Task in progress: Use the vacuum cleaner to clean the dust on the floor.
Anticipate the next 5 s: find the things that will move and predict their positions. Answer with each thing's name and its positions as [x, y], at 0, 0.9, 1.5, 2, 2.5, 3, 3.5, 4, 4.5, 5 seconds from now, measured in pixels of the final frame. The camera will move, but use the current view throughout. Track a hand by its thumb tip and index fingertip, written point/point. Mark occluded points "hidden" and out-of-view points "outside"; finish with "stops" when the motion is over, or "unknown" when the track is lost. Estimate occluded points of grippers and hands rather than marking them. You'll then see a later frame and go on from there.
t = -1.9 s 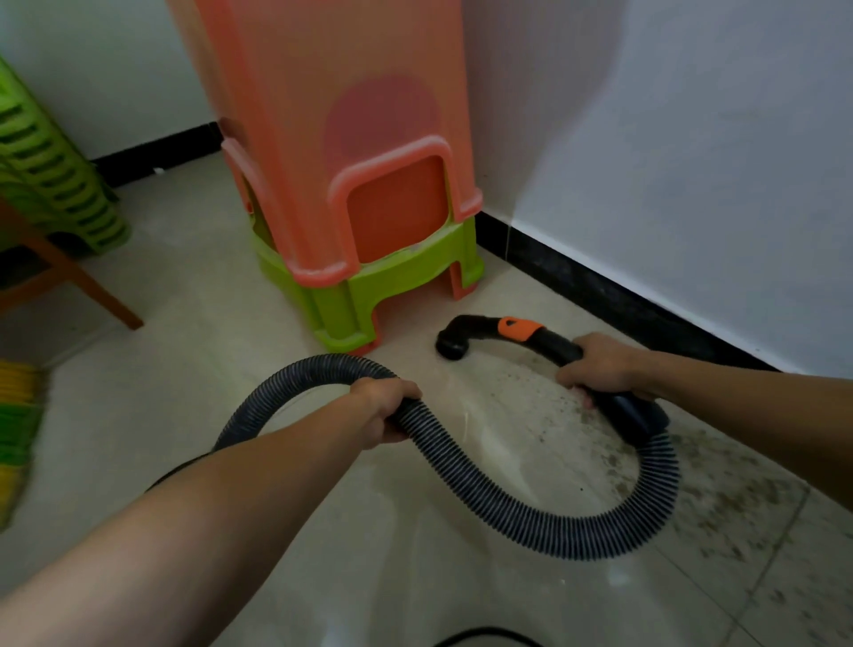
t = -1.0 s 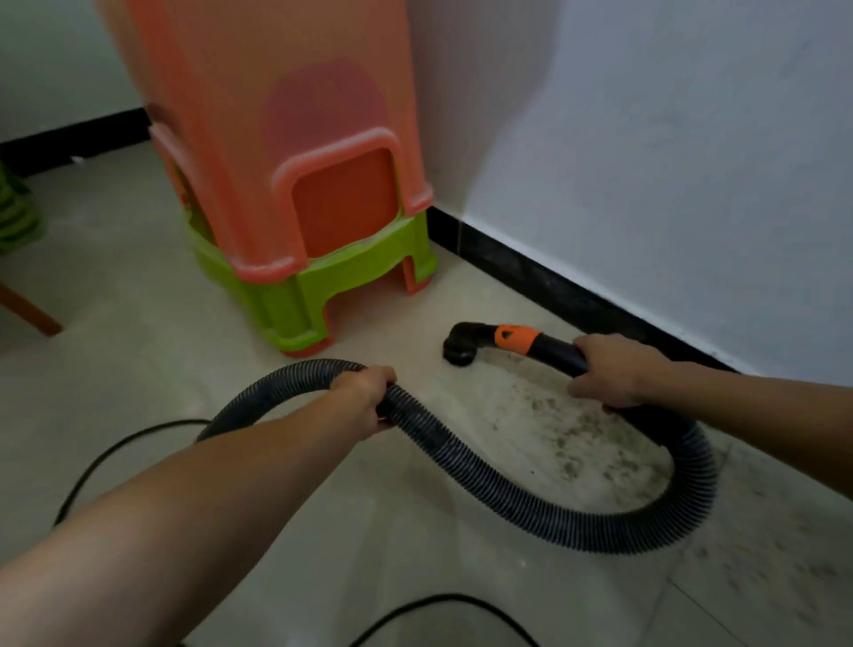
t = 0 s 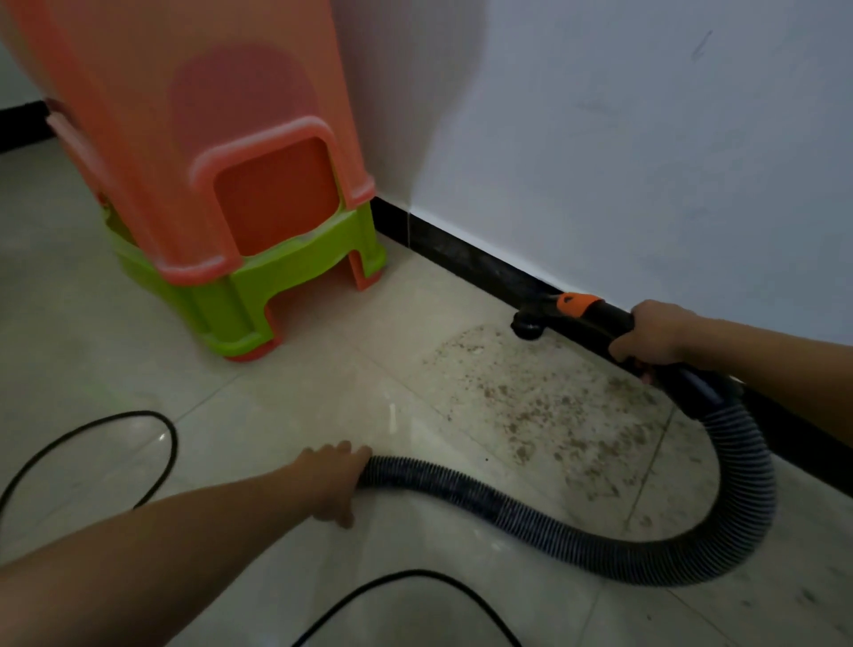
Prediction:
black ribbed vacuum hose with orange-trimmed wand: [577, 306] [508, 331] [459, 377] [571, 315] [471, 278] [517, 292] [618, 339] [764, 394] [762, 408] [697, 398]
left hand: [352, 521]/[366, 457] [320, 474]/[335, 449] [290, 512]/[308, 481] [371, 476]/[377, 446] [313, 502]/[320, 484] [351, 477]/[359, 471] [401, 473]/[407, 463] [419, 517]/[427, 506] [424, 511]/[438, 494] [408, 498]/[423, 480]
right hand: [614, 354]/[632, 348] [562, 380]/[568, 375] [530, 419]/[526, 404] [618, 353]/[634, 339] [513, 306]/[523, 289] [564, 329]/[581, 312] [660, 394]/[678, 385] [810, 460]/[824, 452] [810, 480]/[817, 475] [755, 465]/[754, 452]

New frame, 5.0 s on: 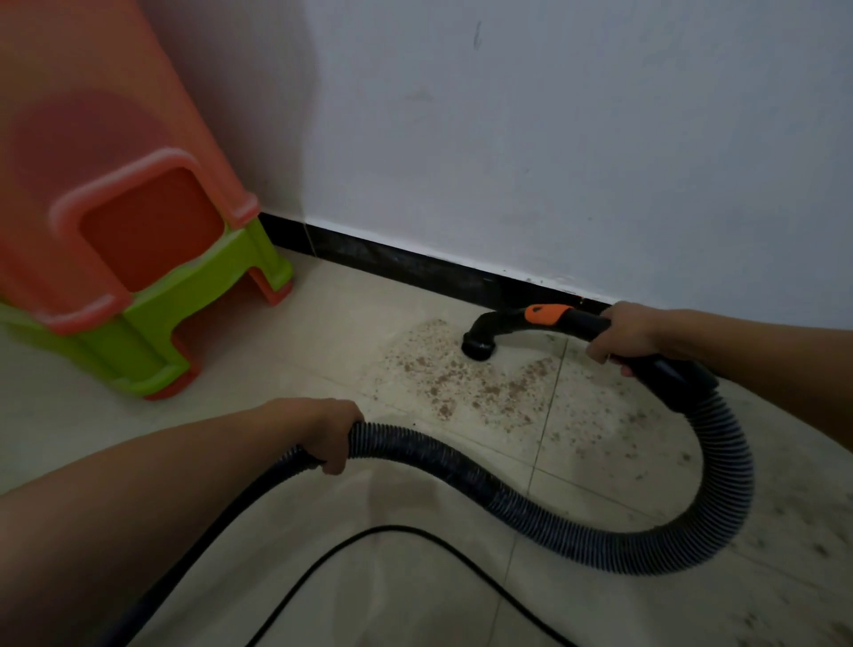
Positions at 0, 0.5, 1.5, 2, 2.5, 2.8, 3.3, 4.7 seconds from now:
black ribbed vacuum hose with orange-trimmed wand: [545, 315] [512, 305] [444, 302] [411, 341] [433, 344] [472, 361] [521, 377] [483, 324]
left hand: [329, 467]/[345, 450] [306, 468]/[321, 450] [271, 495]/[285, 479] [270, 512]/[285, 490] [296, 516]/[315, 481] [325, 534]/[344, 496] [367, 555]/[384, 504] [301, 526]/[321, 488]
right hand: [602, 358]/[603, 349] [562, 349]/[565, 340] [488, 343]/[492, 332] [472, 371]/[468, 357] [512, 350]/[502, 342] [565, 358]/[544, 348] [613, 395]/[600, 381] [538, 368]/[541, 357]

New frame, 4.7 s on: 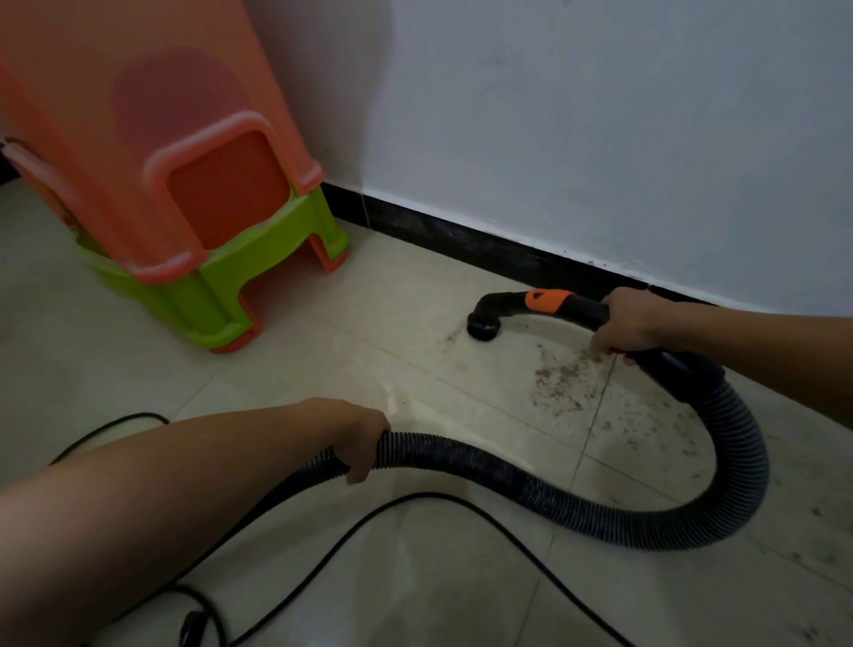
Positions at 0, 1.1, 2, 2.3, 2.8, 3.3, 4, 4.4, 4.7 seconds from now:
black ribbed vacuum hose with orange-trimmed wand: [546, 302] [469, 353] [526, 421] [472, 354] [468, 331] [541, 351] [605, 308] [647, 333] [638, 354]
left hand: [356, 480]/[373, 448] [301, 560]/[328, 517] [379, 509]/[399, 474] [323, 503]/[339, 472] [326, 487]/[342, 457] [351, 478]/[367, 451] [374, 459]/[388, 432] [357, 498]/[378, 472] [382, 500]/[403, 473]
right hand: [600, 351]/[604, 341] [537, 385]/[533, 367] [601, 466]/[604, 444] [518, 392]/[530, 375] [503, 367]/[513, 342] [583, 398]/[592, 380] [630, 351]/[646, 353] [687, 384]/[712, 389] [718, 405]/[715, 398]

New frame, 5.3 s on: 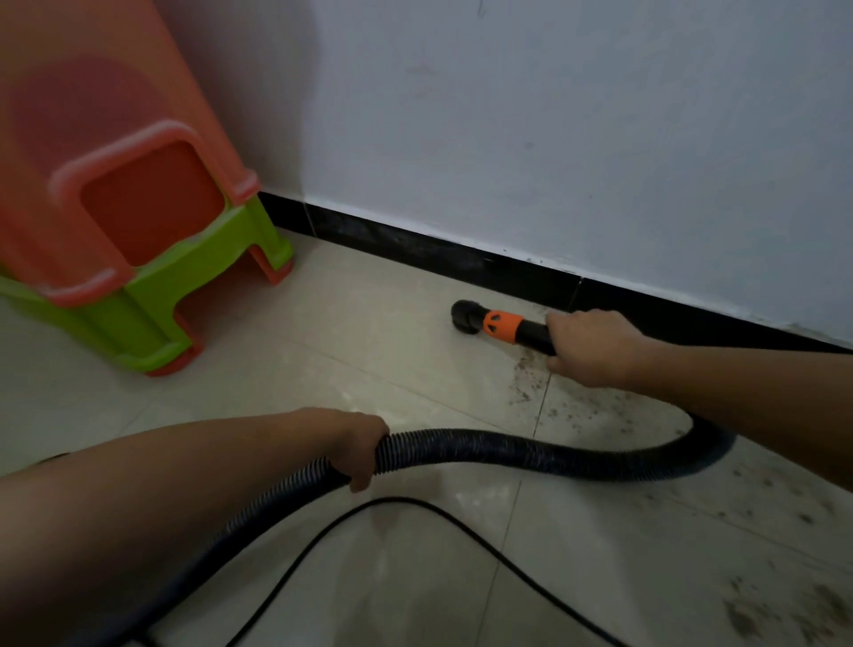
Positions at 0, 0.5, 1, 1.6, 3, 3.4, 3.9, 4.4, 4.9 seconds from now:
black ribbed vacuum hose with orange-trimmed wand: [501, 326] [557, 310] [590, 303] [699, 317] [671, 433] [659, 402] [742, 368] [641, 323] [682, 353]
left hand: [361, 486]/[374, 453] [367, 474]/[381, 456] [370, 480]/[385, 458] [420, 477]/[435, 463] [424, 521]/[444, 492] [403, 499]/[424, 467] [422, 490]/[438, 465] [369, 485]/[384, 459] [422, 494]/[437, 468]
right hand: [544, 353]/[551, 333] [599, 341]/[616, 327] [630, 334]/[650, 325] [734, 361]/[757, 351] [742, 485]/[743, 470] [708, 456]/[715, 438] [771, 424]/[789, 419] [665, 371]/[679, 362] [726, 405]/[737, 393]

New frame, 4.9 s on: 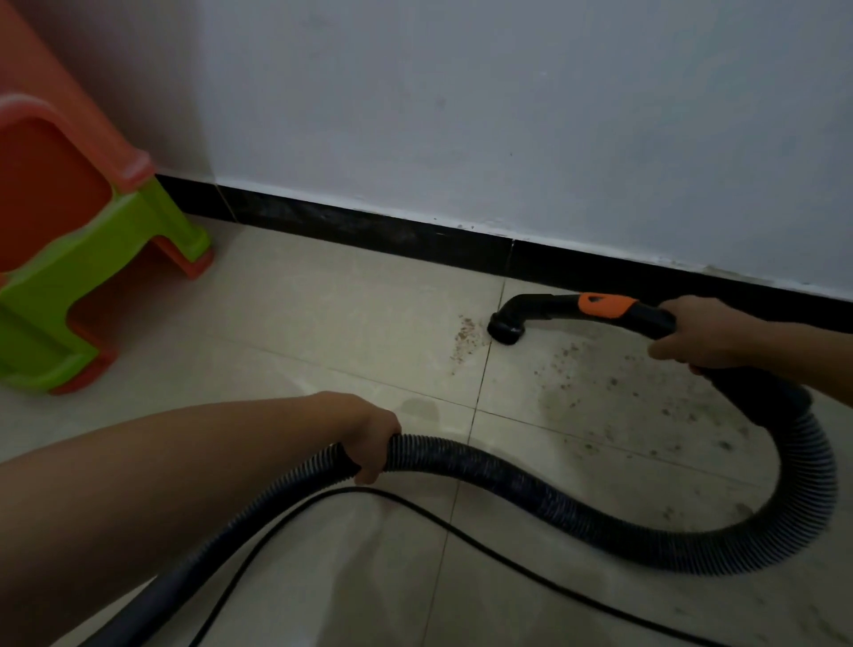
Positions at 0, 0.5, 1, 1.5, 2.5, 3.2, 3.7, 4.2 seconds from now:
black ribbed vacuum hose with orange-trimmed wand: [605, 306] [565, 299] [556, 307] [579, 346] [786, 303] [759, 339] [699, 373] [701, 375]
left hand: [362, 479]/[380, 450] [325, 483]/[343, 452] [329, 488]/[349, 453] [373, 488]/[393, 453] [429, 476]/[442, 453] [419, 482]/[435, 460] [406, 473]/[428, 456] [406, 485]/[428, 462]
right hand: [650, 351]/[660, 338] [607, 339]/[615, 323] [600, 347]/[606, 329] [638, 380]/[642, 363] [808, 351]/[841, 349] [788, 392]/[812, 379] [748, 427]/[763, 415] [748, 433]/[766, 415]

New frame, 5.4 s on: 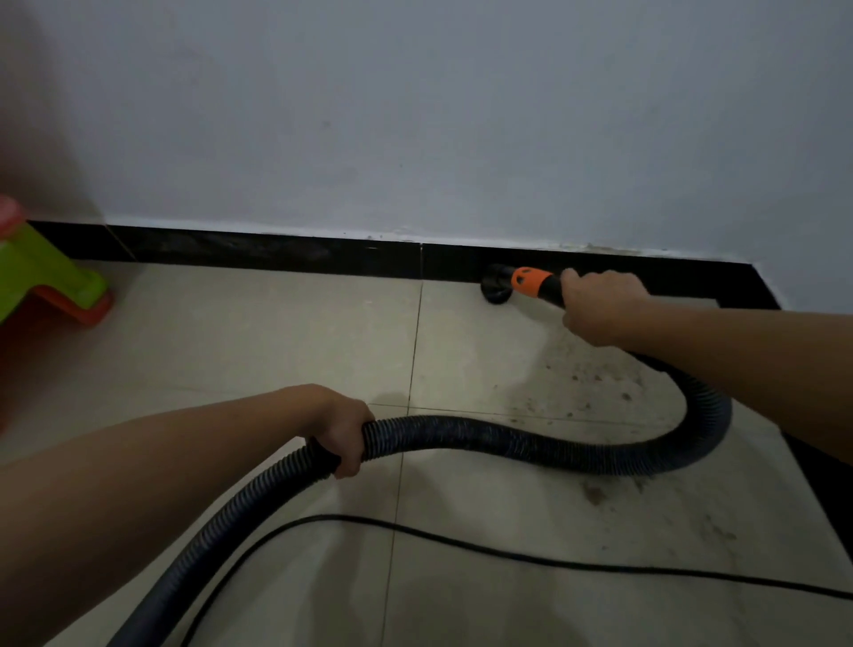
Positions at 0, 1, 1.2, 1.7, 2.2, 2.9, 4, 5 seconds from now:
black ribbed vacuum hose with orange-trimmed wand: [530, 282] [799, 265] [766, 264] [559, 276] [668, 302] [587, 283] [699, 341] [586, 279]
left hand: [341, 477]/[356, 455] [373, 443]/[388, 430] [323, 431]/[340, 419] [257, 438]/[273, 424] [357, 456]/[373, 443] [286, 457]/[310, 447] [374, 483]/[398, 474] [337, 481]/[358, 447]
right hand: [571, 304]/[572, 289] [776, 323]/[793, 335] [725, 312]/[746, 319] [566, 327]/[583, 316] [677, 350]/[701, 348] [600, 327]/[616, 327] [718, 395]/[738, 388] [610, 324]/[622, 315]

